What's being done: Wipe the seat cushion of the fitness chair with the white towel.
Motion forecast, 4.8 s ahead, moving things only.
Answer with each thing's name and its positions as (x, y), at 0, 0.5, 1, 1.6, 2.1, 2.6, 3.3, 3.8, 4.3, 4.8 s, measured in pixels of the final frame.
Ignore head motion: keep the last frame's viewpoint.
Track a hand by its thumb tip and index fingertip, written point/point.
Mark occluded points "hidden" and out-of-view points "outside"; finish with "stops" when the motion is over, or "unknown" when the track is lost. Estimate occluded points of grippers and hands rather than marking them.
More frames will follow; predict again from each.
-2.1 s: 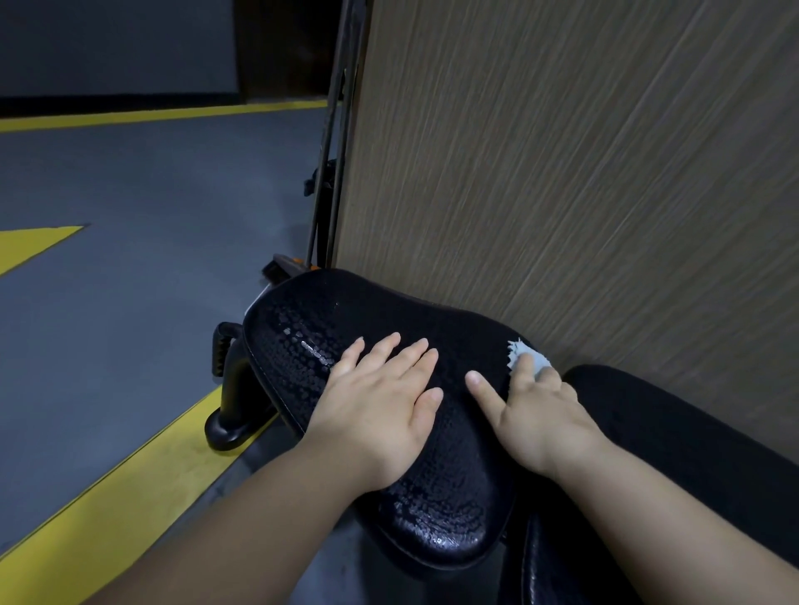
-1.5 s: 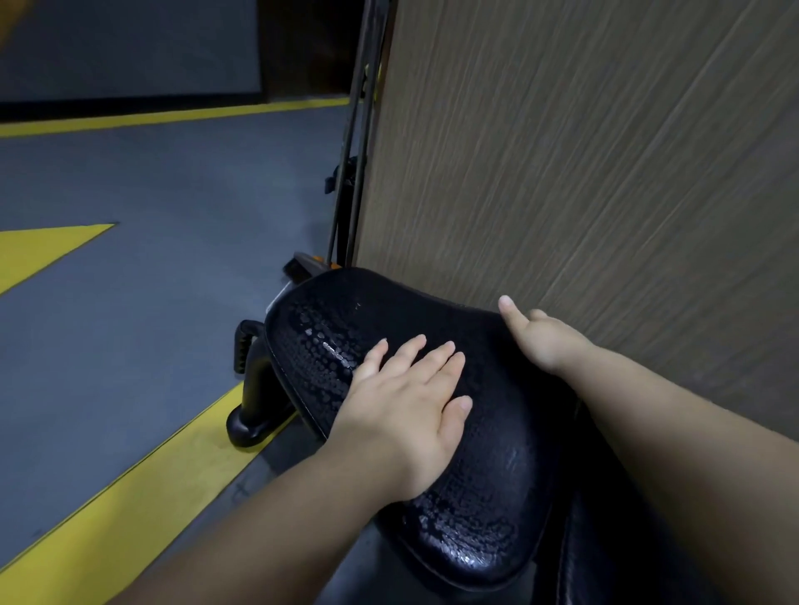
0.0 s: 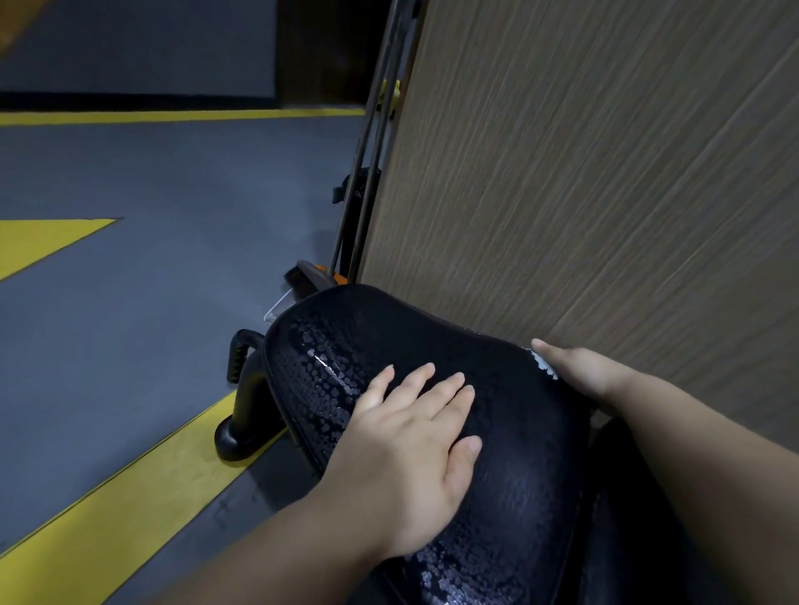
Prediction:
pale blue-white towel with zigzag edges: (544, 365) (478, 336) (529, 357) (473, 332) (469, 330) (464, 328) (377, 291) (429, 312) (340, 296) (324, 297)
left hand: (468, 435)/(462, 397) (465, 437)/(462, 397) (435, 416)/(447, 367) (403, 398)/(414, 363) (396, 396)/(401, 362) (385, 392)/(399, 362) (384, 391)/(398, 360) (382, 390)/(398, 356) stops
right hand: (527, 341)/(529, 377) (470, 317)/(470, 332) (520, 335)/(523, 370) (471, 322)/(473, 346) (446, 306)/(459, 319) (463, 324)/(463, 337) (376, 274)/(381, 290) (420, 291)/(432, 312) (325, 270)/(326, 294) (295, 256)/(309, 291)

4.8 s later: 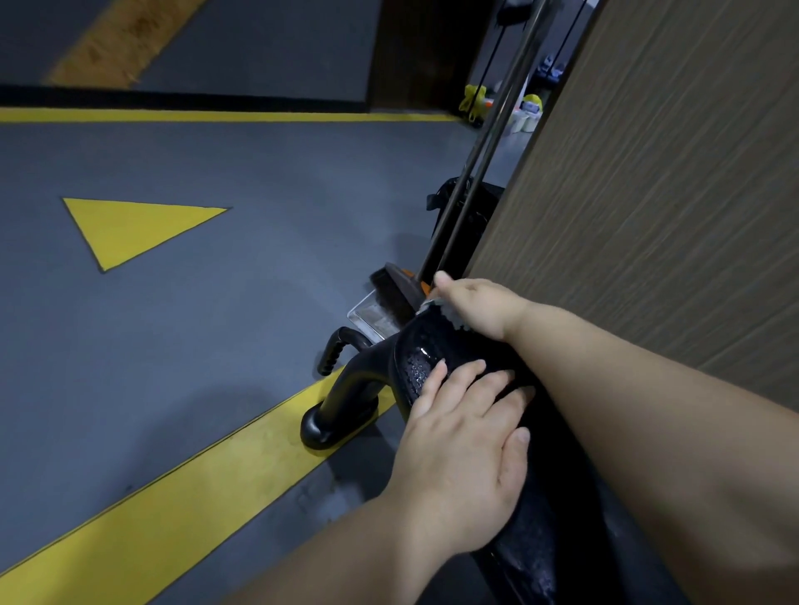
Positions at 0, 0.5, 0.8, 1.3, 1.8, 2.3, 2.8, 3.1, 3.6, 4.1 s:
pale blue-white towel with zigzag edges: (444, 309) (428, 341) (454, 313) (436, 325) (428, 313) (435, 425) (405, 344) (459, 462) (417, 360) (469, 483)
left hand: (522, 422)/(531, 386) (394, 337)/(401, 321) (456, 314)/(436, 309) (438, 334)/(413, 297) (427, 315)/(428, 317) (458, 452)/(392, 389) (419, 357)/(379, 319) (504, 494)/(420, 428) (405, 364)/(394, 329) (477, 498)/(443, 429)
right hand: (428, 267)/(425, 301) (420, 271)/(387, 310) (468, 317)/(463, 280) (484, 330)/(487, 300) (483, 326)/(485, 298) stops

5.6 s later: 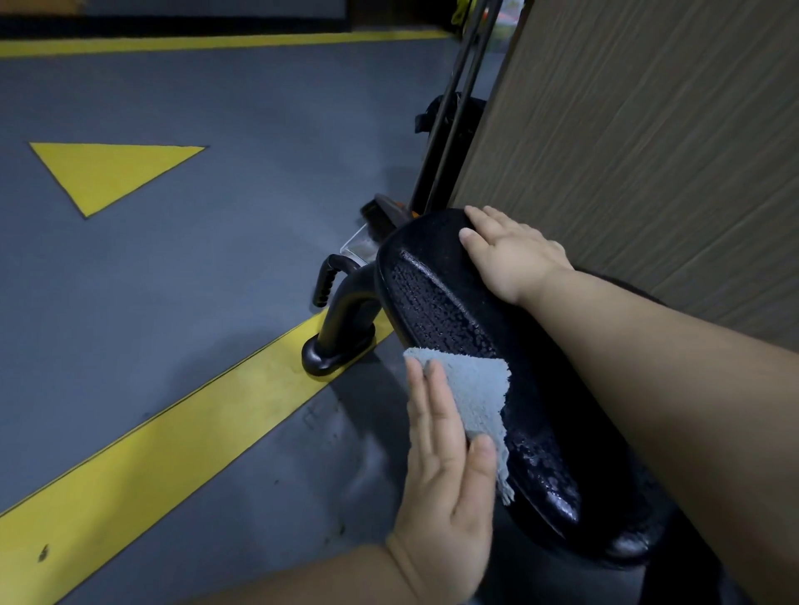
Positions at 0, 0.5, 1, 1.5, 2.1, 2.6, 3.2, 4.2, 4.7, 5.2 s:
pale blue-white towel with zigzag edges: (469, 402) (467, 358) (533, 458) (592, 525) (578, 511) (525, 443) (654, 565) (589, 471) (629, 360) (648, 308)
left hand: (491, 440)/(435, 355) (461, 376)/(464, 315) (514, 484)/(535, 423) (576, 548)/(623, 507) (583, 547)/(602, 481) (535, 500)/(536, 407) (667, 584)/(687, 527) (596, 349)/(596, 315) (616, 353)/(600, 315) (610, 350)/(599, 318)
right hand: (465, 227)/(468, 203) (492, 263)/(496, 229) (590, 367)/(580, 312) (590, 364)/(581, 311) (587, 361)/(577, 308) (590, 360)/(578, 309) (619, 348)/(609, 306) (642, 419)/(674, 385) (671, 322)/(695, 316) (677, 283)/(686, 292)

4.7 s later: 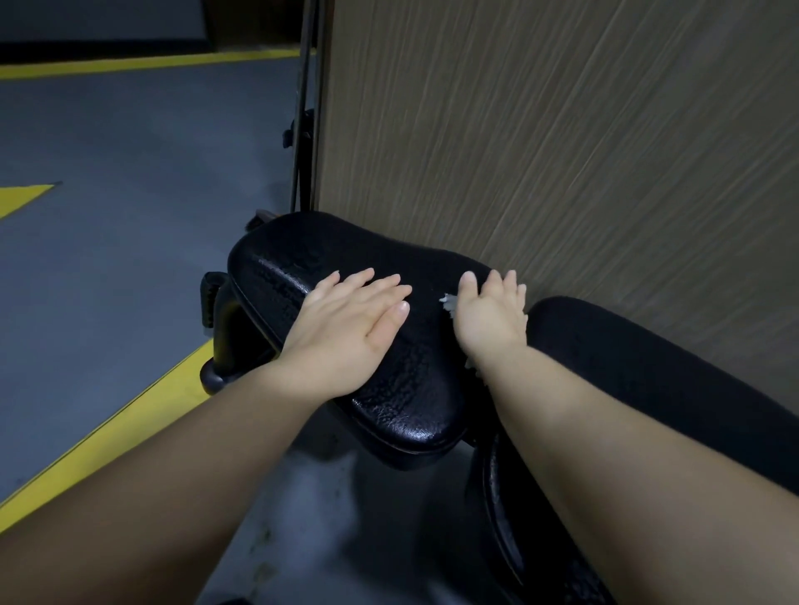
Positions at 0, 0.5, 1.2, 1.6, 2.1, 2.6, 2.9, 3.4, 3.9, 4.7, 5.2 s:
pale blue-white towel with zigzag edges: (454, 311) (476, 270) (451, 359) (417, 272) (439, 273) (373, 332) (380, 258) (350, 321) (329, 256) (298, 282) (303, 220)
left hand: (402, 299)/(413, 277) (397, 298)/(412, 280) (365, 290)/(369, 261) (361, 295)/(366, 268) (356, 294)/(361, 264) (320, 307)/(316, 260) (314, 307)/(311, 259) (301, 307)/(289, 255) (281, 313)/(267, 257) (263, 315)/(247, 267) (268, 317)/(248, 264)
right hand: (470, 274)/(495, 268) (486, 246)/(502, 252) (376, 354)/(395, 295) (410, 259)/(429, 225) (417, 269)/(452, 256) (347, 351)/(357, 285) (364, 263)/(380, 231) (322, 334)/(335, 272) (321, 255)/(327, 219) (283, 288)/(270, 240) (304, 210)/(319, 204)

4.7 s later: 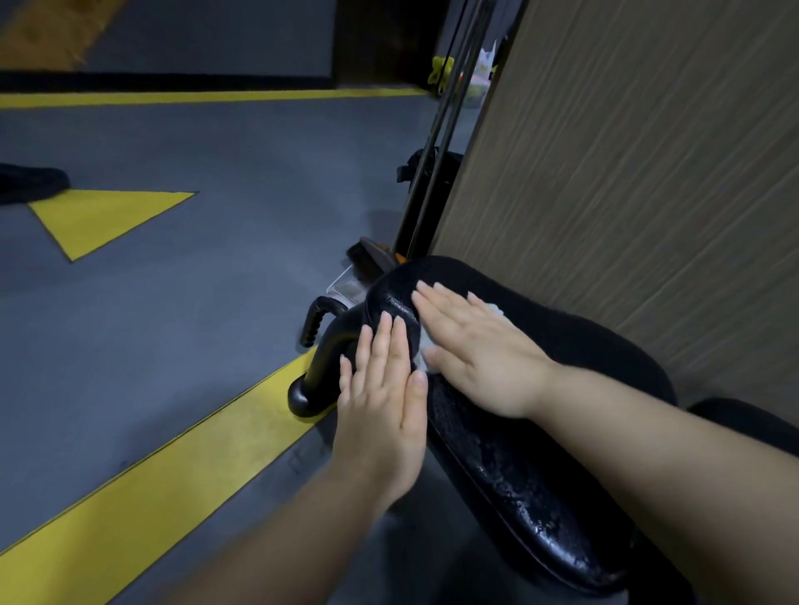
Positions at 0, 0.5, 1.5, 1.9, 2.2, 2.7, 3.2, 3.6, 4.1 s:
pale blue-white towel with zigzag edges: (439, 337) (435, 265) (445, 332) (414, 275) (530, 306) (508, 295) (534, 395) (576, 449) (581, 432)
left hand: (412, 372)/(396, 314) (414, 375)/(398, 312) (416, 371)/(395, 316) (430, 378)/(396, 315) (428, 379)/(394, 315) (421, 377)/(391, 320) (439, 376)/(399, 315) (524, 394)/(495, 321) (508, 379)/(495, 325)
right hand: (426, 341)/(416, 287) (442, 256)/(451, 249) (427, 333)/(425, 284) (413, 270)/(414, 242) (531, 299)/(531, 296) (430, 275)/(446, 252) (497, 413)/(497, 341) (560, 487)/(539, 381) (545, 450)/(544, 385)

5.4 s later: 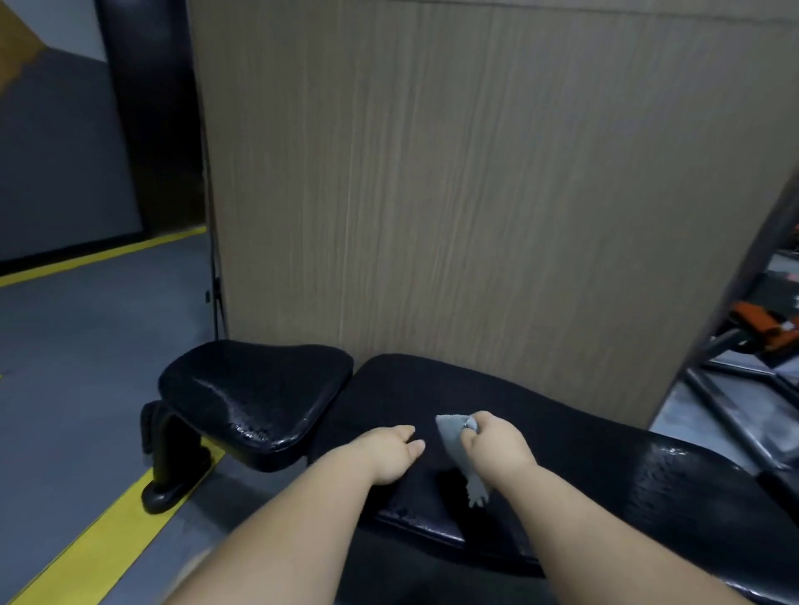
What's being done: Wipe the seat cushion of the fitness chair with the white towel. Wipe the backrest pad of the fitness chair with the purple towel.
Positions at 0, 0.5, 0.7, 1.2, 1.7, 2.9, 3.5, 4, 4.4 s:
pale blue-white towel with zigzag edges: (461, 449) (587, 481) (632, 494) (715, 526) (705, 531) stops
purple towel: hidden outside outside outside outside outside (791, 487) outside (798, 470)
left hand: (423, 438)/(411, 421) (569, 454)/(565, 459) (616, 465)/(610, 467) (676, 490)/(688, 491) (765, 497)/(751, 465) (769, 502)/(742, 465) stops
right hand: (470, 425)/(464, 432) (626, 467)/(605, 450) (674, 471)/(659, 452) (783, 503)/(778, 488) outside outside (791, 496)/(765, 472) outside outside/(790, 457)

